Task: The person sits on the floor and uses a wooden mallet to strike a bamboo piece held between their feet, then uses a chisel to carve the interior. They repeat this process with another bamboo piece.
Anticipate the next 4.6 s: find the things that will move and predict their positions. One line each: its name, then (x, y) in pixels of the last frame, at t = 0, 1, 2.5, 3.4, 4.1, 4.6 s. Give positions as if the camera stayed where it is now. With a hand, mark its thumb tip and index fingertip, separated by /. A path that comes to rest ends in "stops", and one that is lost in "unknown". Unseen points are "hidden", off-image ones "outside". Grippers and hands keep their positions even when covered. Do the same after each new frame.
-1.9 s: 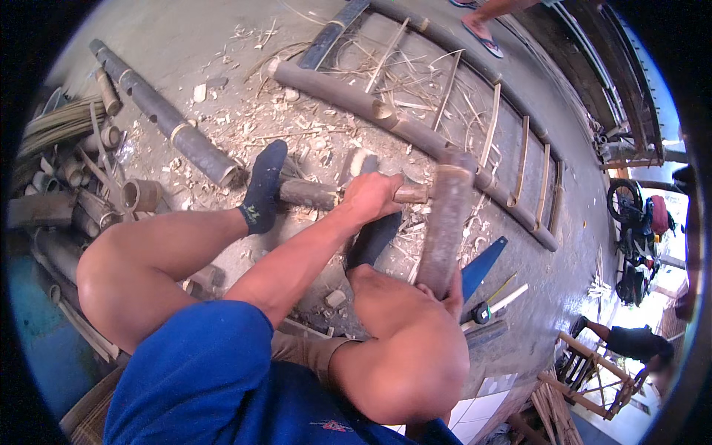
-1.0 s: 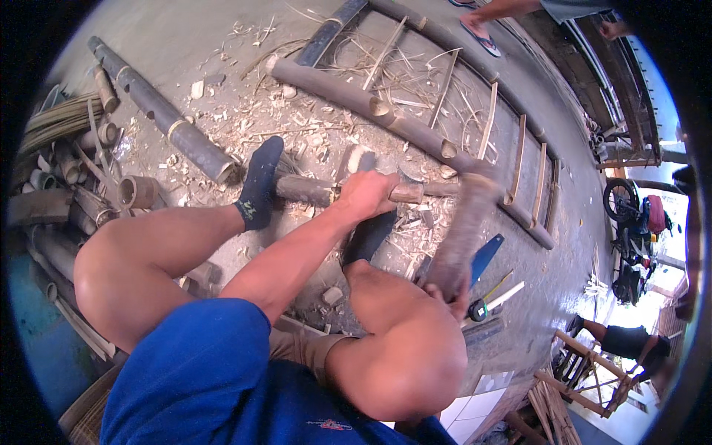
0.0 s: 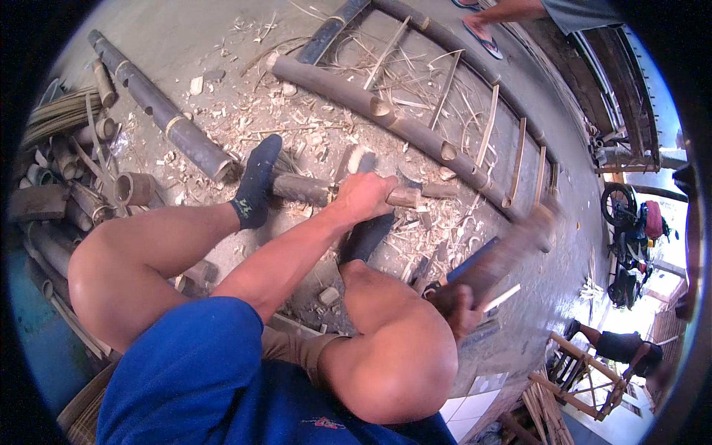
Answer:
thick brown bamboo mallet: (498, 258) (501, 269) (464, 221) (444, 202) (425, 207) (455, 206)
wooden-handled carving knife: (392, 196) (390, 196) (330, 144) (371, 164) stops
left hand: (389, 208)/(385, 193) (385, 210)/(380, 193) (355, 154)/(339, 144) (383, 182)/(382, 166) (381, 192)/(380, 174) (383, 191)/(374, 176)
right hand: (464, 287)/(488, 279) (472, 291)/(494, 281) (422, 266)/(445, 251) (434, 253)/(466, 219) (420, 256)/(450, 223) (433, 245)/(468, 222)

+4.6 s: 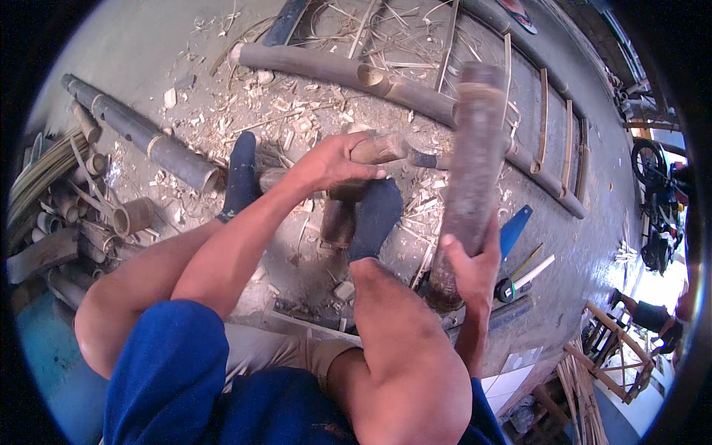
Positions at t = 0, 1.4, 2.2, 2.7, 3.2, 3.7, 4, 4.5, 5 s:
thick brown bamboo mallet: (473, 187) (470, 204) (466, 206) (466, 203) (465, 198) (480, 190) (515, 170) (403, 168) (436, 179)
wooden-handled carving knife: (369, 151) (311, 136) (298, 130) (277, 124) (274, 134) (294, 136) (315, 139) (343, 155) (337, 147)
left hand: (384, 178)/(374, 158) (336, 146)/(324, 131) (322, 133)/(313, 140) (300, 125)/(289, 129) (302, 135)/(288, 140) (320, 143)/(306, 133) (336, 155)/(323, 137) (359, 171)/(339, 154) (349, 166)/(334, 149)
right hand: (448, 237)/(490, 203) (442, 253)/(478, 226) (440, 254)/(475, 228) (438, 255)/(473, 227) (437, 253)/(474, 224) (446, 240)/(487, 214) (458, 231)/(506, 199) (423, 233)/(462, 191) (419, 238)/(458, 196)

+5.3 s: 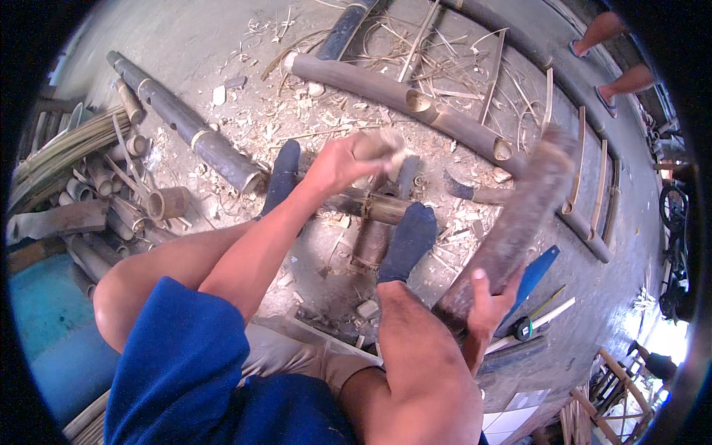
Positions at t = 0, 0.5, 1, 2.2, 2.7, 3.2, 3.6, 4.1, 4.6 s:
thick brown bamboo mallet: (512, 231) (435, 205) (463, 241) (442, 235) stops
wooden-handled carving knife: (370, 147) (379, 181) (350, 122) (506, 167) (366, 250) (337, 236) (339, 234) (381, 221) (479, 282)
short slit bamboo tube: (365, 205) (365, 205) (365, 205) (367, 203) (372, 201) (372, 200) (375, 199) (387, 209) (377, 205)
left hand: (390, 167)/(375, 154) (386, 196)/(375, 180) (371, 134)/(350, 140) (329, 199)/(326, 180) (329, 197)/(325, 189) (324, 196)/(323, 188) (333, 206)/(323, 196) (384, 203)/(360, 185) (376, 175)/(364, 198)
right hand: (477, 267)/(520, 252) (432, 271)/(469, 224) (441, 282)/(476, 257) (512, 229)/(521, 185) (358, 251)/(356, 256) (337, 228)/(330, 233) (328, 224)/(331, 228) (367, 228)/(421, 211) (510, 279)/(496, 275)

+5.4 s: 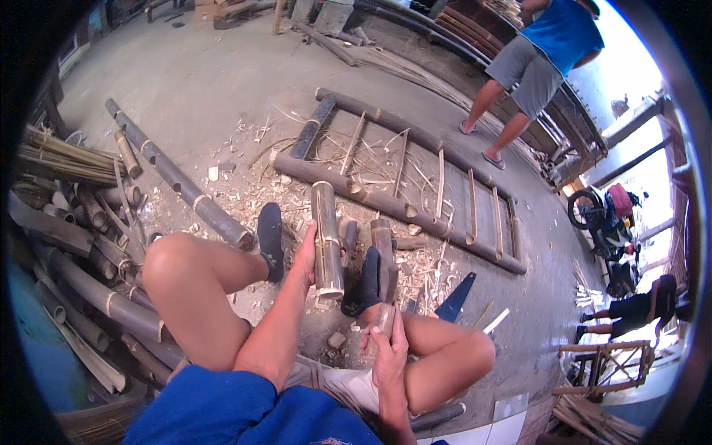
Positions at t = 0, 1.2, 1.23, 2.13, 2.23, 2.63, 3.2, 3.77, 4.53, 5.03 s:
wooden-handled carving knife: (386, 315) (342, 314) (343, 314) (332, 309) (334, 308) (332, 289) (332, 284) (327, 276) (325, 270) (333, 316)
short slit bamboo tube: (326, 239) (324, 298) (323, 298) (317, 291) (316, 290) (314, 289) (315, 290) (315, 288) (314, 298) (309, 298)
left hand: (314, 220)/(336, 237) (310, 286)/(322, 294) (310, 287)/(321, 295) (310, 284)/(311, 287) (309, 285)/(311, 288) (307, 287)/(314, 292) (311, 282)/(318, 290) (308, 279)/(319, 287) (305, 278)/(316, 284) (300, 279)/(313, 295)
right hand: (374, 329)/(390, 304) (340, 321)/(338, 309) (339, 322)/(338, 310) (328, 316)/(330, 304) (329, 315)/(330, 303) (329, 293)/(326, 286) (330, 287)/(326, 280) (325, 277)/(323, 269) (325, 267)/(321, 263) (336, 329)/(340, 309)

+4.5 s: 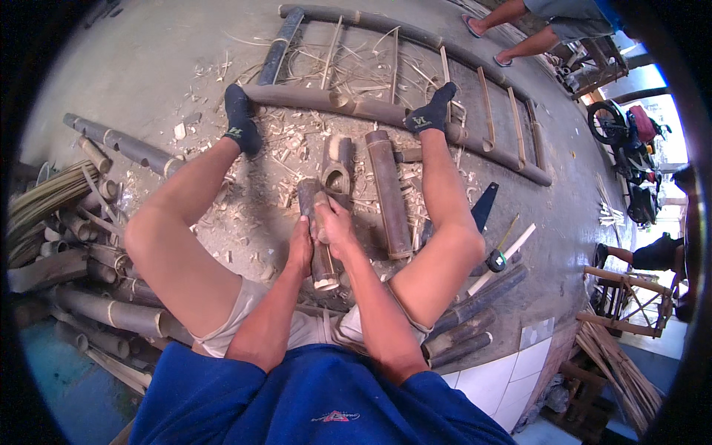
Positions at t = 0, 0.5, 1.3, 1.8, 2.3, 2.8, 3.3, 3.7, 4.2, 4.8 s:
wooden-handled carving knife: (320, 204) (334, 261) (324, 259) (305, 206) (347, 255) (337, 228) (329, 202) (340, 244) (330, 244) (311, 201)
short slit bamboo tube: (316, 235) (311, 234) (314, 225) (320, 253) (320, 234) (315, 232) (317, 236) (313, 236) (311, 237) (315, 243)
left hand: (302, 214)/(316, 218) (296, 217)/(316, 230) (299, 219)/(319, 227) (301, 217)/(317, 223) (300, 221)/(313, 227) (302, 222)/(322, 233) (303, 220)/(321, 227) (297, 219)/(315, 226) stops
right hand: (318, 201)/(314, 195) (339, 277)/(341, 250) (327, 275)/(328, 248) (305, 216)/(314, 195) (357, 258)/(343, 260) (343, 230)/(333, 235) (328, 211)/(327, 204) (344, 252)/(340, 237) (330, 252)/(332, 238) (310, 205)/(311, 203)

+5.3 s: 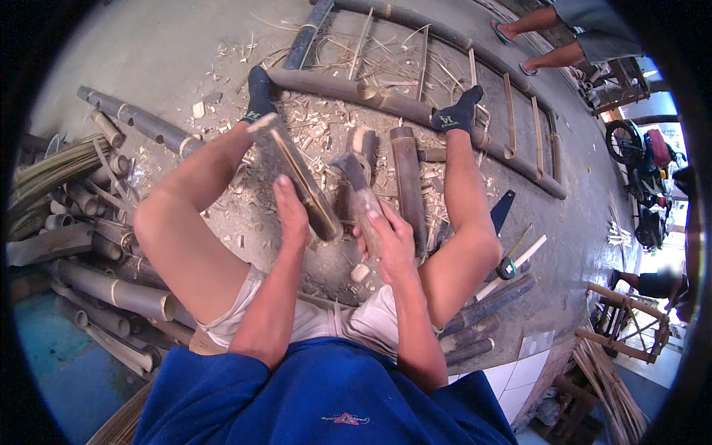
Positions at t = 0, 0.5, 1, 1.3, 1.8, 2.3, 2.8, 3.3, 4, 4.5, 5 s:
wooden-handled carving knife: (365, 200) (366, 224) (338, 250) (337, 237) (336, 231) (326, 216) (326, 193) (365, 239) (350, 214) (354, 206) (350, 216)
short slit bamboo tube: (297, 178) (318, 218) (323, 214) (323, 217) (324, 209) (328, 205) (333, 240) (331, 224) (329, 221) (330, 222) (332, 214)
left hand: (274, 180)/(286, 176) (307, 202)/(326, 209) (311, 208)/(328, 219) (310, 211)/(328, 218) (310, 209)/(329, 218) (317, 205)/(332, 209) (315, 209)/(328, 216) (314, 211)/(330, 218) (315, 209)/(334, 225) (317, 212)/(329, 210) (327, 212)/(326, 207)
right hand: (369, 212)/(363, 197) (366, 241)/(371, 218) (342, 269)/(342, 241) (340, 256)/(340, 228) (333, 246)/(339, 220) (327, 229)/(334, 214) (323, 207)/(331, 189) (372, 243)/(361, 244) (354, 215)/(344, 220) (350, 213)/(347, 207) (343, 223)/(341, 219)

